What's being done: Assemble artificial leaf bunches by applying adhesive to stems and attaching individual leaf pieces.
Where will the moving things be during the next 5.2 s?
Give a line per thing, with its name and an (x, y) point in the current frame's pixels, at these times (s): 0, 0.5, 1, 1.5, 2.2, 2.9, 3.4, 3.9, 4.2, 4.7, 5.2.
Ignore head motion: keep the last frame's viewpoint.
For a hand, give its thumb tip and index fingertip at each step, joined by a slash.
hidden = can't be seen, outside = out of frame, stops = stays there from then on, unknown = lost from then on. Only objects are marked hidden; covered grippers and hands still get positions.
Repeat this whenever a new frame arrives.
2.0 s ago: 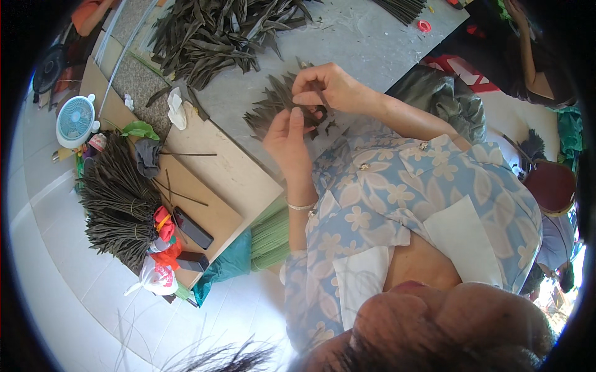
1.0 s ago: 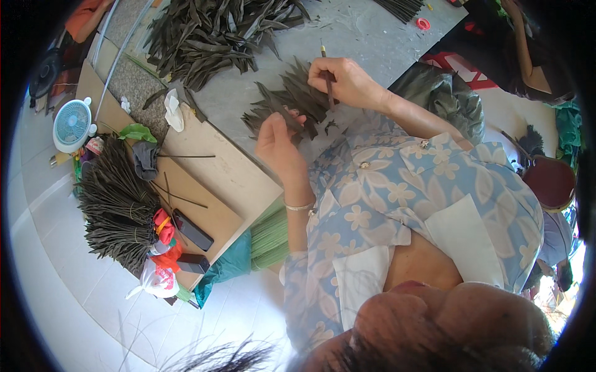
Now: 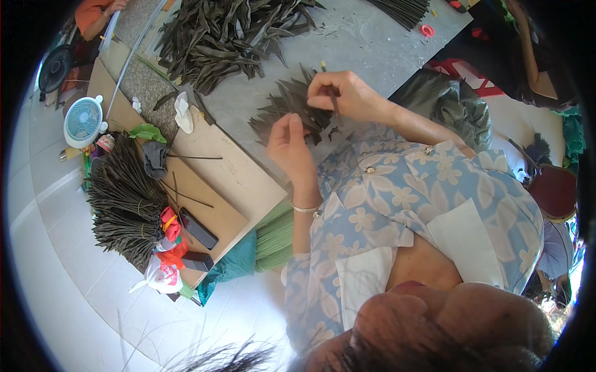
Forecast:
thin brown glue applicator tool: (332, 93) (328, 102) (340, 102) (316, 67) (336, 62) (320, 38) (332, 48) (329, 73) (336, 75) (342, 74) (340, 88)
small bunch of dark narrow leaves: hidden hidden hidden hidden hidden (270, 52) (283, 43) (280, 55) (269, 81) (255, 101) (245, 110)
left hand: (293, 117)/(296, 116) (301, 116)/(296, 115) (301, 116)/(301, 115) (284, 123)/(287, 128) (297, 85)/(291, 75) (285, 68)/(280, 63) (300, 57)/(287, 55) (293, 67)/(295, 61) (277, 85)/(284, 82) (268, 98)/(268, 94) (255, 106)/(259, 106)
right hand: (314, 97)/(319, 94) (309, 110)/(313, 109) (313, 102)/(317, 109) (305, 67)/(313, 62) (315, 85)/(329, 87) (303, 46)/(305, 49) (319, 50)/(319, 46) (308, 72)/(311, 68) (309, 79)/(311, 76) (312, 80)/(311, 78) (327, 91)/(331, 83)

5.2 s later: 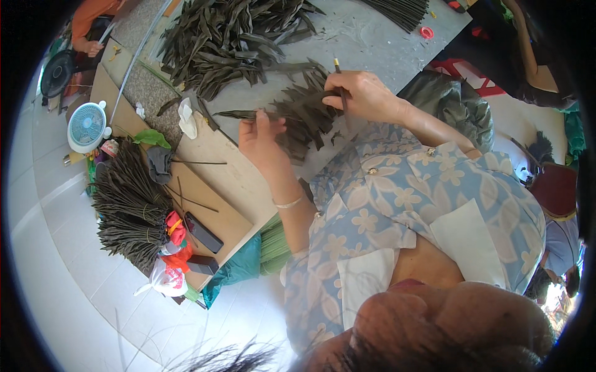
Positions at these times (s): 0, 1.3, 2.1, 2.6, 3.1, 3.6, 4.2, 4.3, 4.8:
thin brown glue applicator tool: (343, 93) (344, 101) (308, 65) (308, 55) (313, 86) (344, 90) (338, 93) (337, 91) (334, 83)
left hand: (260, 112)/(263, 112) (307, 114)/(304, 115) (284, 135)/(280, 131) (292, 129)/(289, 128) (282, 107)/(278, 107) (304, 112)/(308, 107) (300, 108)/(298, 107) (291, 110)/(289, 109) (290, 146)/(295, 136)
right hand: (330, 96)/(334, 88) (321, 110)/(322, 110) (303, 65)/(306, 59) (297, 58)/(303, 53) (288, 95)/(297, 87) (312, 97)/(317, 105) (317, 101)/(319, 102) (314, 99)/(317, 98) (329, 92)/(322, 87)

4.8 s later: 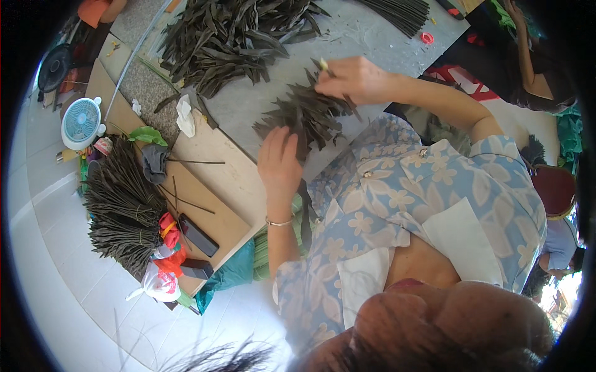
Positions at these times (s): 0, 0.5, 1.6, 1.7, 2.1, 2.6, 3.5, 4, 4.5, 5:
thin brown glue applicator tool: (337, 84) (272, 21) (363, 81) (354, 85) (364, 85) (366, 87) (344, 98) (357, 90) (305, 80) (298, 63)
few dark green pointed leaves: hidden (264, 45) (327, 90) (323, 93) (330, 92) (331, 95) (320, 106) (310, 104) hidden hidden
handful of dark olive leaves: hidden hidden hidden hidden hidden hidden hidden hidden (284, 107) (243, 109)
left hand: (290, 146)/(296, 136) (286, 127)/(287, 117) (309, 105)/(313, 104) (311, 104)/(314, 101) (306, 102)/(307, 101) (300, 102)/(305, 102) (307, 103)/(315, 107) (295, 107)/(305, 110) (273, 108)/(285, 105) (253, 100)/(255, 101)
right hand: (331, 93)/(325, 88) (270, 43)/(268, 35) (332, 82)/(333, 88) (328, 85)/(331, 91) (334, 84)/(338, 92) (335, 86)/(337, 94) (323, 104)/(323, 97) (330, 92)/(333, 96) (289, 84)/(291, 79) (275, 60)/(276, 56)

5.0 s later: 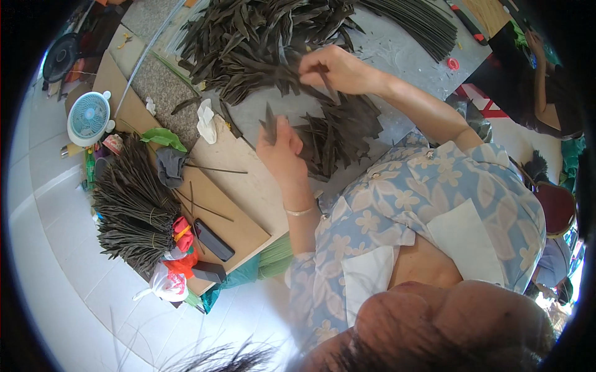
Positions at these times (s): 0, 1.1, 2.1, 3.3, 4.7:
thin brown glue applicator tool: (326, 82) (365, 74) (327, 100) (335, 95) (312, 88)
handful of dark olive leaves: (271, 126) (269, 123) (260, 139) (287, 118) (284, 134)
left hand: (282, 117)/(283, 118) (277, 120)/(277, 119) (278, 134)/(267, 126) (305, 110)/(300, 107) (295, 138)/(295, 125)
right hand: (304, 78)/(304, 73) (339, 82)/(347, 90) (310, 121)/(314, 126) (319, 110)/(322, 112) (295, 92)/(303, 86)

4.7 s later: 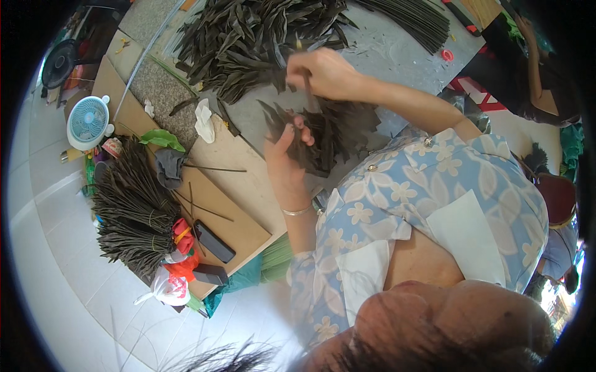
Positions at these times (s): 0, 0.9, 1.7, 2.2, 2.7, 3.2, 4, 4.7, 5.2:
thin brown glue applicator tool: (306, 79) (294, 60) (343, 97) (374, 96) (312, 67) (342, 61) (307, 80) (340, 92) (343, 121)
handful of dark olive leaves: (279, 123) (261, 106) (295, 85) (292, 116) (313, 132) hidden hidden hidden hidden
small bunch of dark olive leaves: hidden hidden hidden hidden hidden hidden (262, 128) (292, 109) (295, 114)
left hand: (290, 126)/(290, 114) (274, 98)/(274, 101) (309, 96)/(300, 88) (287, 107)/(287, 99) (319, 141)/(299, 124) (289, 138)/(277, 126) (272, 117)/(279, 117) (306, 101)/(307, 102) (302, 112)/(306, 105)
right hand: (290, 83)/(297, 77) (286, 63)/(291, 58) (321, 107)/(330, 106) (344, 104)/(355, 106) (326, 85)/(315, 82) (329, 63)/(330, 63) (298, 82)/(305, 75) (322, 97)/(326, 90) (327, 122)/(330, 117)

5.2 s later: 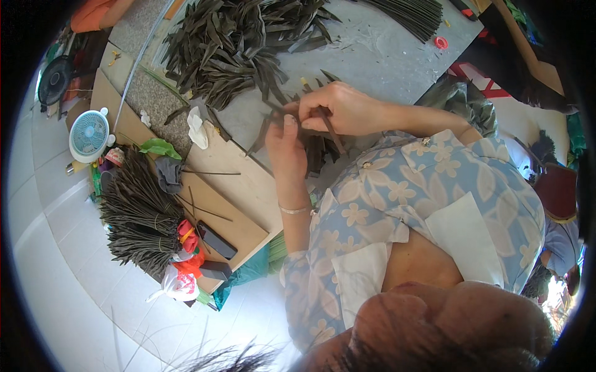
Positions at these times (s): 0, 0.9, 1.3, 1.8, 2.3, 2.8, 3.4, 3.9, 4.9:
thin brown glue applicator tool: (326, 121) (303, 95) (297, 60) (310, 97) (319, 92) (323, 95) (326, 93) (348, 78) (294, 103)
small bunch of dark olive leaves: (277, 116) (261, 131) (262, 130) (259, 118) (271, 122) (277, 125) (278, 127) (264, 132) hidden
left hand: (284, 114)/(289, 106) (260, 116)/(272, 108) (265, 118)/(268, 118) (271, 106)/(271, 105) (288, 109)/(286, 108) (294, 114)/(291, 111) (293, 116)/(291, 114) (263, 121)/(261, 115) (263, 132)/(264, 126)
right hand: (310, 122)/(312, 117) (289, 98)/(285, 96) (290, 70)/(292, 57) (297, 107)/(303, 98) (295, 98)/(298, 93) (298, 105)/(302, 103) (296, 97)/(299, 95) (315, 90)/(318, 95) (306, 121)/(297, 122)

